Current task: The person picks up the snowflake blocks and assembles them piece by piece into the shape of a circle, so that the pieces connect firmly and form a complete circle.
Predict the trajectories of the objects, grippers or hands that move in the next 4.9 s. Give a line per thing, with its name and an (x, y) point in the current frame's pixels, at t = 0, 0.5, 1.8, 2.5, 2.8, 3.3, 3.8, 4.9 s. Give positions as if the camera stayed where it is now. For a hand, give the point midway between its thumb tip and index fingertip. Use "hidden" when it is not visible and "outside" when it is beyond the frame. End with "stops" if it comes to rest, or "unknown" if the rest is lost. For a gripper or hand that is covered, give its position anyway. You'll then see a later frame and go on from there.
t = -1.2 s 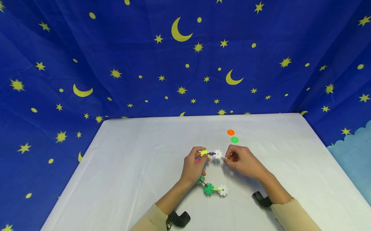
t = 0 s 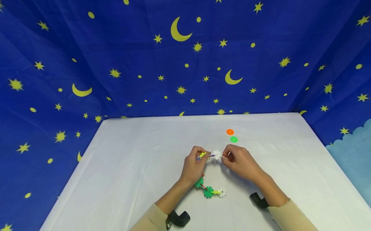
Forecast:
light green snowflake block: (234, 139) (234, 139) (234, 139) (234, 139) (234, 139) (234, 141) (234, 142) (229, 150)
right hand: (222, 159) (221, 158) (224, 151) (234, 136) (233, 138) (235, 140) (235, 140) (228, 148)

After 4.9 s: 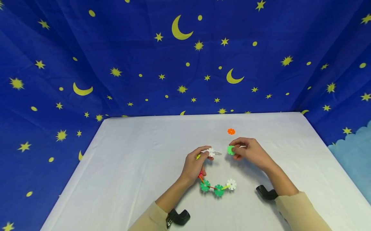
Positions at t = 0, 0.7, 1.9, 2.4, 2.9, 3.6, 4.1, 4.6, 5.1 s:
light green snowflake block: (231, 150) (227, 155) (224, 157) (224, 157) (223, 156) (224, 156) (221, 157) stops
right hand: (229, 147) (225, 153) (223, 155) (222, 155) (221, 154) (222, 153) (221, 154) (221, 152) (229, 140)

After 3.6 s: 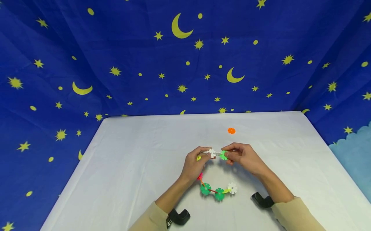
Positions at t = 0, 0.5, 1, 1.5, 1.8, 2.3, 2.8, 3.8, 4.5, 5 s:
white snowflake block: (218, 153) (216, 155) (215, 155) (213, 156) (212, 155) (212, 155) (212, 155) (210, 154) stops
light green snowflake block: (224, 155) (221, 157) (221, 156) (219, 155) (219, 154) (218, 154) (218, 154) (217, 153) stops
orange snowflake block: (232, 131) (232, 131) (232, 131) (232, 131) (232, 131) (231, 131) (233, 134) (232, 141) (227, 149) (224, 154)
right hand: (223, 153) (221, 154) (221, 152) (229, 140) (231, 135) (230, 130) (231, 134) (232, 140) (228, 151) (224, 157)

